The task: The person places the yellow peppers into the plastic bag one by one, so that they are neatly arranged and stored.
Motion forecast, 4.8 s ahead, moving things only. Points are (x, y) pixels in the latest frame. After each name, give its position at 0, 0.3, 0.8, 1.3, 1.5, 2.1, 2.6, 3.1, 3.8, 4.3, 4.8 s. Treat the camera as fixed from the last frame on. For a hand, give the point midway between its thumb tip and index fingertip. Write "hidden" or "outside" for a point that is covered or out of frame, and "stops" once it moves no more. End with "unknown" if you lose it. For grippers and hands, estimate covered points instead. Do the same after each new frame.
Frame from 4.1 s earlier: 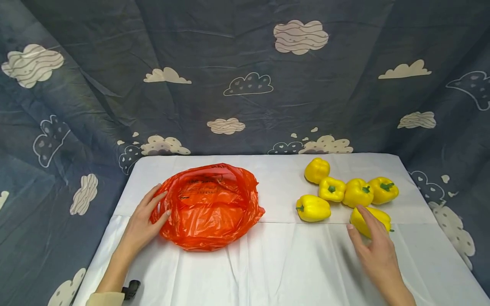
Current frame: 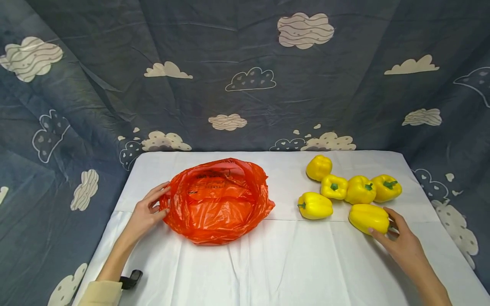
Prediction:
red plastic bag: (217, 201) (215, 202) (209, 201) stops
yellow bell pepper: (368, 219) (368, 219) (367, 219) (361, 209) (352, 205) (303, 194) (265, 185) (234, 182) (206, 170) (195, 172) (190, 179)
left hand: (179, 198) (174, 195) (170, 194) stops

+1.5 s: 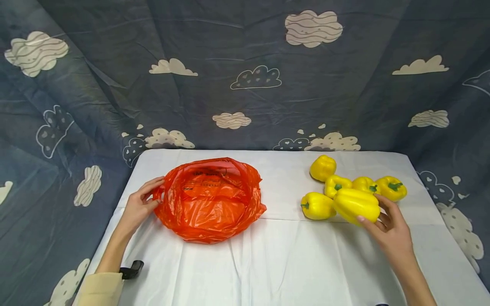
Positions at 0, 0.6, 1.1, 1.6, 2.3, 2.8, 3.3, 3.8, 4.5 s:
yellow bell pepper: (357, 207) (307, 194) (270, 185) (238, 182) (210, 169) (199, 170) (193, 178) (193, 184) (195, 183)
right hand: (371, 202) (321, 189) (284, 179) (252, 174) (217, 158) (203, 168) (197, 176) (199, 182) (205, 178)

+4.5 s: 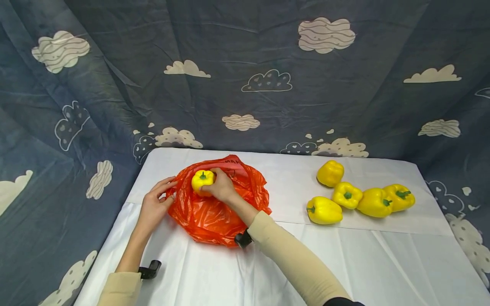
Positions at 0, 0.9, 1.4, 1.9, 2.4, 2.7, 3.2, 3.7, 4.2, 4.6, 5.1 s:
right hand: (213, 178) (213, 176) (214, 177) (216, 176) (240, 175) (263, 180) (294, 191) (323, 200) (326, 206) stops

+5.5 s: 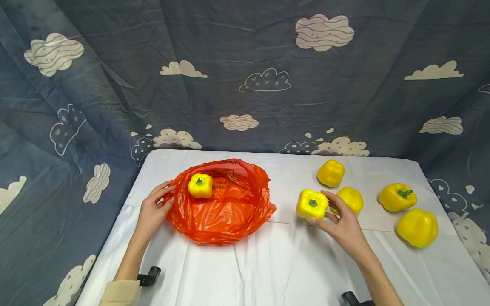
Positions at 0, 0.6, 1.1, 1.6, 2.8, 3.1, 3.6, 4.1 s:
yellow bell pepper: (312, 206) (294, 196) (271, 194) (241, 195) (225, 182) stops
right hand: (321, 203) (306, 196) (284, 194) (255, 197) (236, 180) stops

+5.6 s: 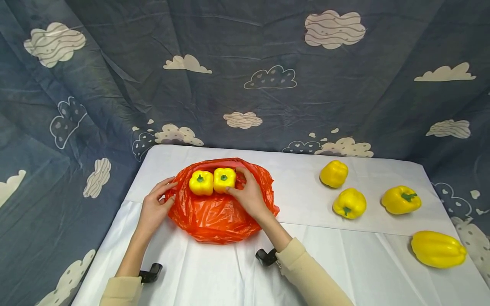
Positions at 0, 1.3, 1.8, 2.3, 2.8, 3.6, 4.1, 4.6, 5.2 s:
yellow bell pepper: (349, 203) (349, 203) (349, 203) (349, 203) (350, 204) (344, 204) (343, 205) (336, 212) (320, 206)
right hand: (238, 177) (284, 192) (326, 200) (359, 202) (361, 198) (349, 202) (346, 202) (343, 204) (331, 199)

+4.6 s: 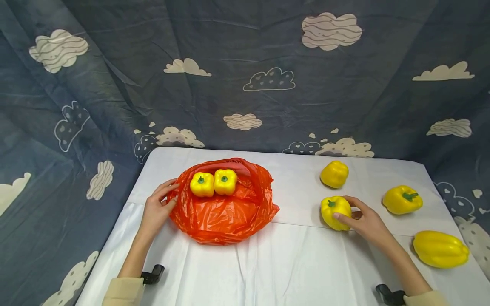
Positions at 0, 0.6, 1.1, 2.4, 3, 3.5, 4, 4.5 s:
yellow bell pepper: (336, 212) (320, 206) (292, 201) (248, 183) stops
right hand: (343, 204) (330, 199) (305, 197) (257, 180) (255, 183) (254, 181) (257, 181) (277, 189)

